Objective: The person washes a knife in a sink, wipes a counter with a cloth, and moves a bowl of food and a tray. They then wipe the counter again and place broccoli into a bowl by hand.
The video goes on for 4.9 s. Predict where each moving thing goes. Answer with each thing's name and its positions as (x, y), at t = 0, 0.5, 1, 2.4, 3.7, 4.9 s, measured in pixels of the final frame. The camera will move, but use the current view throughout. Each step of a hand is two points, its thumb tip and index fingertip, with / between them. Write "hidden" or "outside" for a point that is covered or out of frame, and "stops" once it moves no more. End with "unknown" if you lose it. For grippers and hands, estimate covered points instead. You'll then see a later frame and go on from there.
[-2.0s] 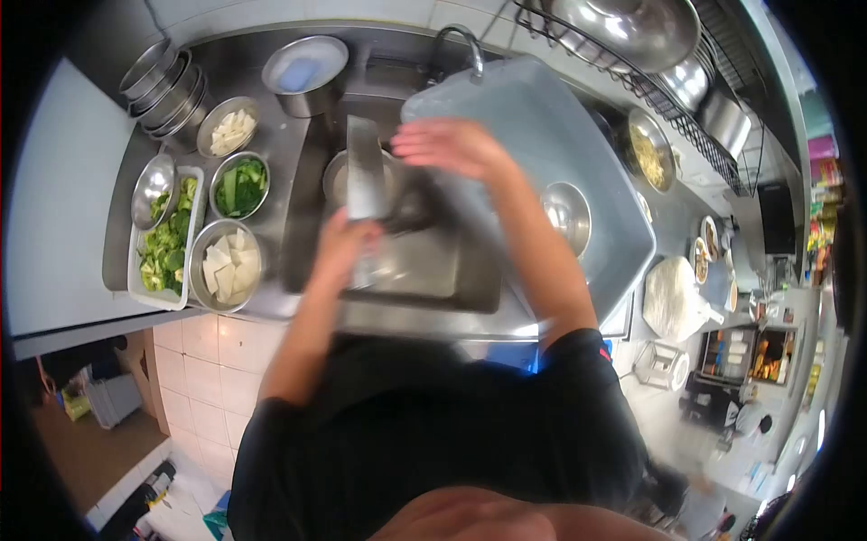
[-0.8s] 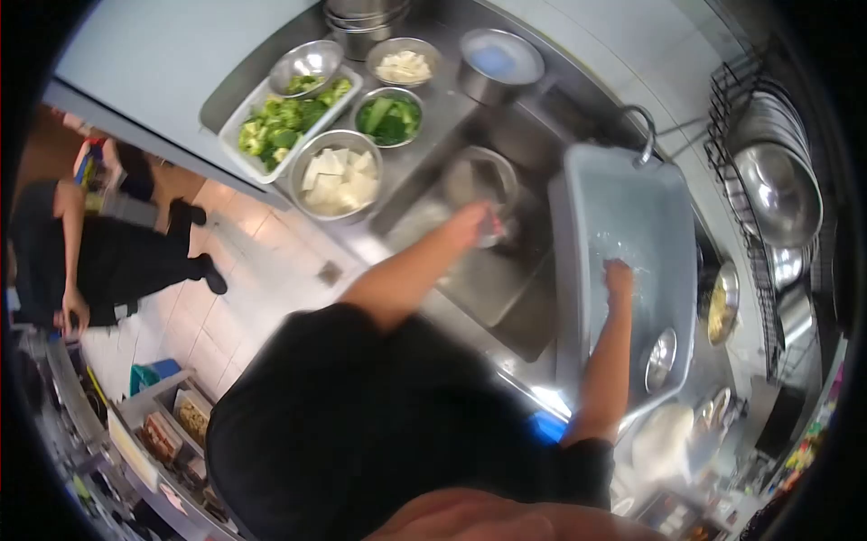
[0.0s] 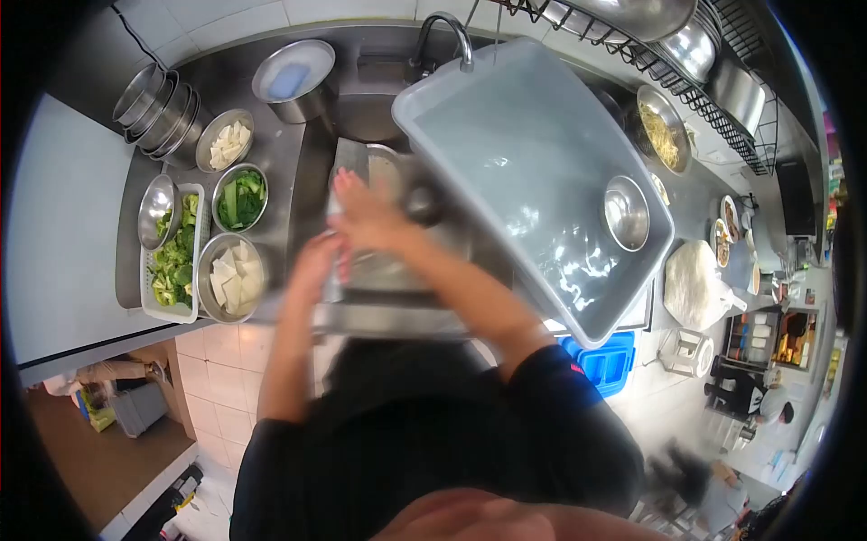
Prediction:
steel cleaver: (347, 183) (328, 190) (351, 172) (350, 175) (351, 186) (367, 199)
left hand: (340, 237)/(346, 247) (317, 238)/(328, 249) (352, 228)/(356, 226) (348, 240)/(350, 238) (348, 259)/(351, 254) (359, 249)/(361, 251)
right hand: (330, 223)/(339, 180) (401, 181)/(403, 171) (471, 127)/(452, 125) (382, 234)/(364, 185) (392, 224)/(373, 207) (365, 207)/(365, 176)

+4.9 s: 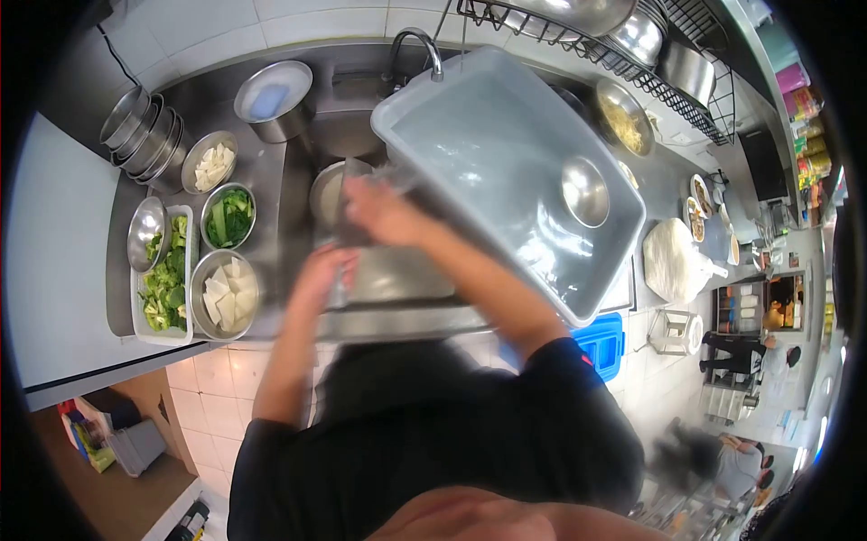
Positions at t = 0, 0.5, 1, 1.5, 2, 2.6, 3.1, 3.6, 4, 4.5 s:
steel cleaver: (354, 206) (342, 237) (337, 209) (356, 219) (347, 239) (351, 218) (355, 211) (351, 212) (326, 197) (347, 177)
left hand: (349, 254)/(351, 256) (341, 273)/(339, 279) (315, 272)/(308, 260) (317, 267)/(319, 254) (311, 292)/(311, 275) (328, 275)/(320, 263) (333, 265)/(328, 255) (336, 266)/(331, 261) (333, 247)/(336, 258) (353, 222)/(363, 237)
right hand: (353, 212)/(350, 185) (337, 207)/(349, 177) (471, 170)/(464, 179) (349, 265)/(330, 233) (401, 224)/(403, 194) (444, 159)/(435, 165) (366, 263)/(346, 231) (386, 238)/(377, 208) (480, 177)/(484, 185) (404, 175)/(389, 175)

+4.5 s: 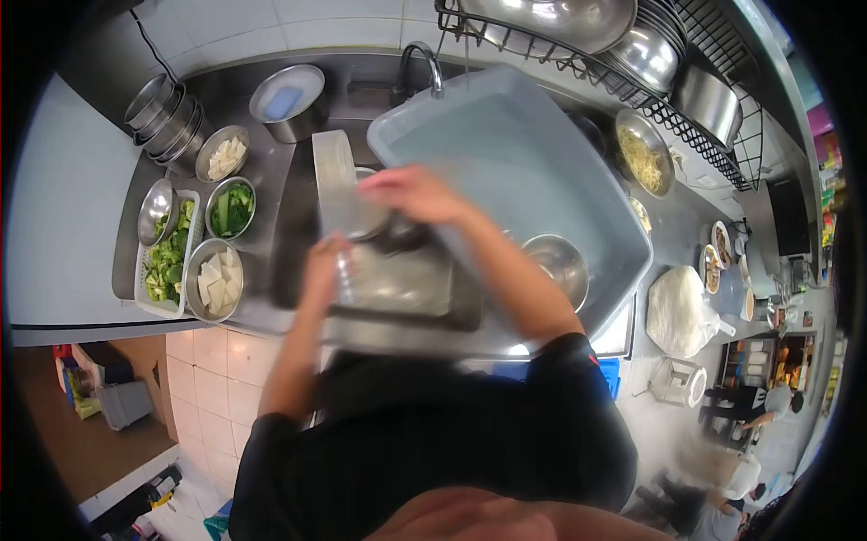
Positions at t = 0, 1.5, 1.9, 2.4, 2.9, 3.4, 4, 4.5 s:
steel cleaver: (336, 187) (398, 319) (403, 453) outside outside outside outside outside
left hand: (337, 231)/(345, 247) (371, 193)/(377, 202) (416, 281)/(410, 284) outside outside outside outside outside
right hand: (375, 193)/(365, 191) (384, 392)/(395, 382) (371, 476)/(380, 474) outside outside outside outside outside

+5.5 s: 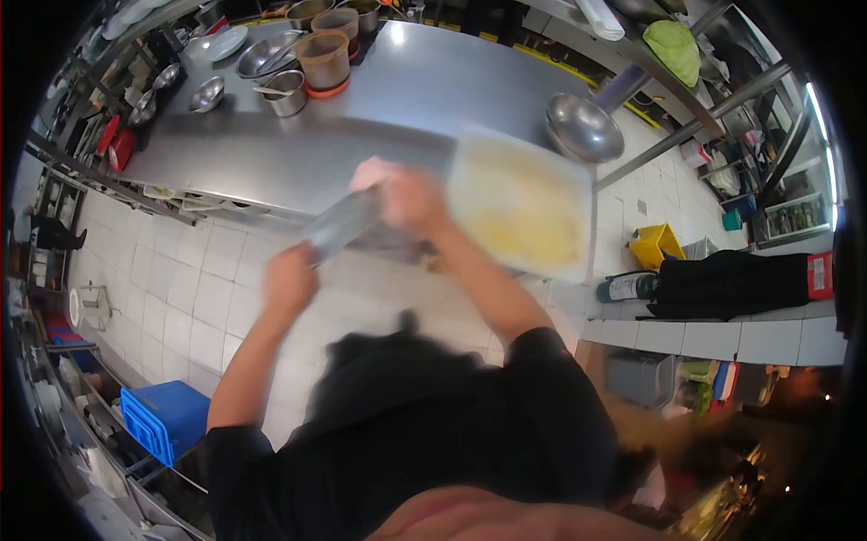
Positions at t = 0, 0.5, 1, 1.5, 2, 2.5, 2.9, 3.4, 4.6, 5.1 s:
steel cleaver: (347, 222) (272, 293) (361, 187) (454, 159) (288, 212) (313, 208) (455, 184) (504, 187) (518, 190) (518, 190)
pink cloth: (375, 180) (311, 180) (436, 202) (609, 227) (453, 128) (612, 237) (528, 171) (596, 247) (361, 180) (257, 147)
left hand: (306, 270)/(303, 260) (277, 359)/(269, 361) (333, 267)/(328, 272) (439, 215)/(436, 218) (297, 267)/(298, 272) (312, 267)/(317, 269) (433, 230)/(430, 234) (493, 227)/(490, 228) (299, 189)/(315, 182) (225, 241)/(232, 238)
right hand: (394, 189)/(390, 176) (325, 194)/(319, 182) (437, 219)/(429, 208) (601, 233)/(612, 221) (463, 141)/(465, 128) (604, 222)/(611, 220) (546, 186)/(545, 184) (595, 236)/(596, 235) (350, 181)/(354, 159) (253, 156)/(249, 151)

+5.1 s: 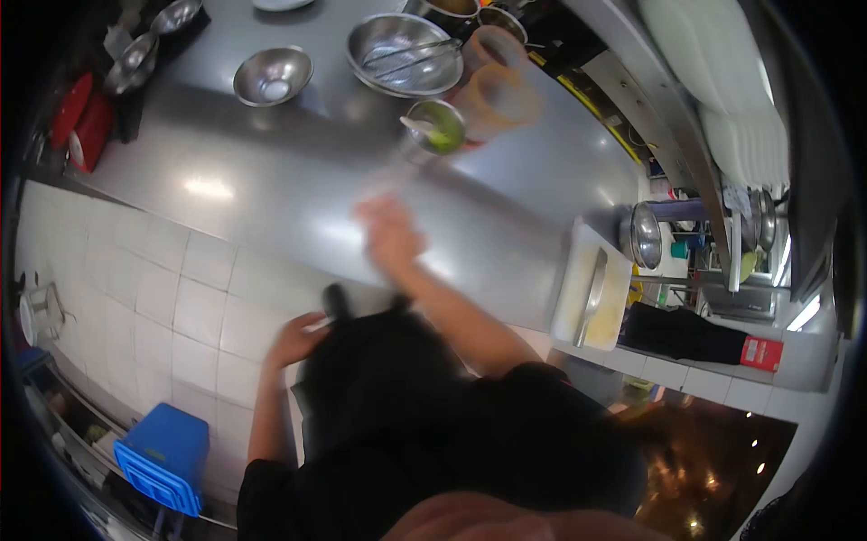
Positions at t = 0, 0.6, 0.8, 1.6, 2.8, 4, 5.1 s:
pink cloth: (379, 210) (313, 206) (297, 299) (236, 197) (363, 476) (439, 248) (444, 254)
small steel bowl: (272, 77) (272, 77) (272, 77) (177, 171) (131, 63) stops
left hand: (325, 331)/(322, 319) (282, 283)/(286, 276) (292, 223)/(297, 218) (157, 196)/(161, 184) (283, 305)/(284, 303) unknown
right hand: (379, 226)/(370, 215) (326, 230)/(309, 222) (318, 288)/(295, 284) (256, 239)/(236, 220) (365, 459)/(362, 457) (420, 261)/(430, 243) (412, 252)/(425, 231)

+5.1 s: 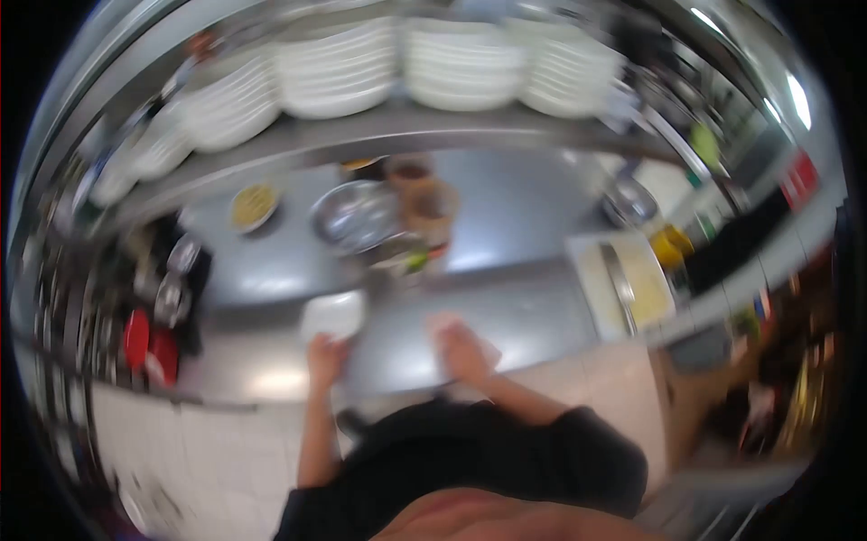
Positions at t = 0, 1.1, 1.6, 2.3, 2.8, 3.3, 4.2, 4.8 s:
pink cloth: (458, 339) (438, 347) (438, 347) (449, 337) (420, 325) (406, 329) (401, 348) (295, 408)
white square dish: (333, 316) (342, 285) stops
left hand: (335, 342)/(332, 341) (317, 457)/(342, 442) (347, 449)/(345, 438) (256, 446)/(256, 445) (257, 443)/(260, 445) (271, 445)/(271, 446) (311, 522)/(315, 522) outside
right hand: (440, 351)/(442, 331) (377, 447)/(362, 449) (398, 430)/(394, 419) (437, 353)/(450, 343) (418, 341)/(431, 328) (406, 340)/(417, 331) (396, 363)/(401, 338) (321, 429)/(284, 394)

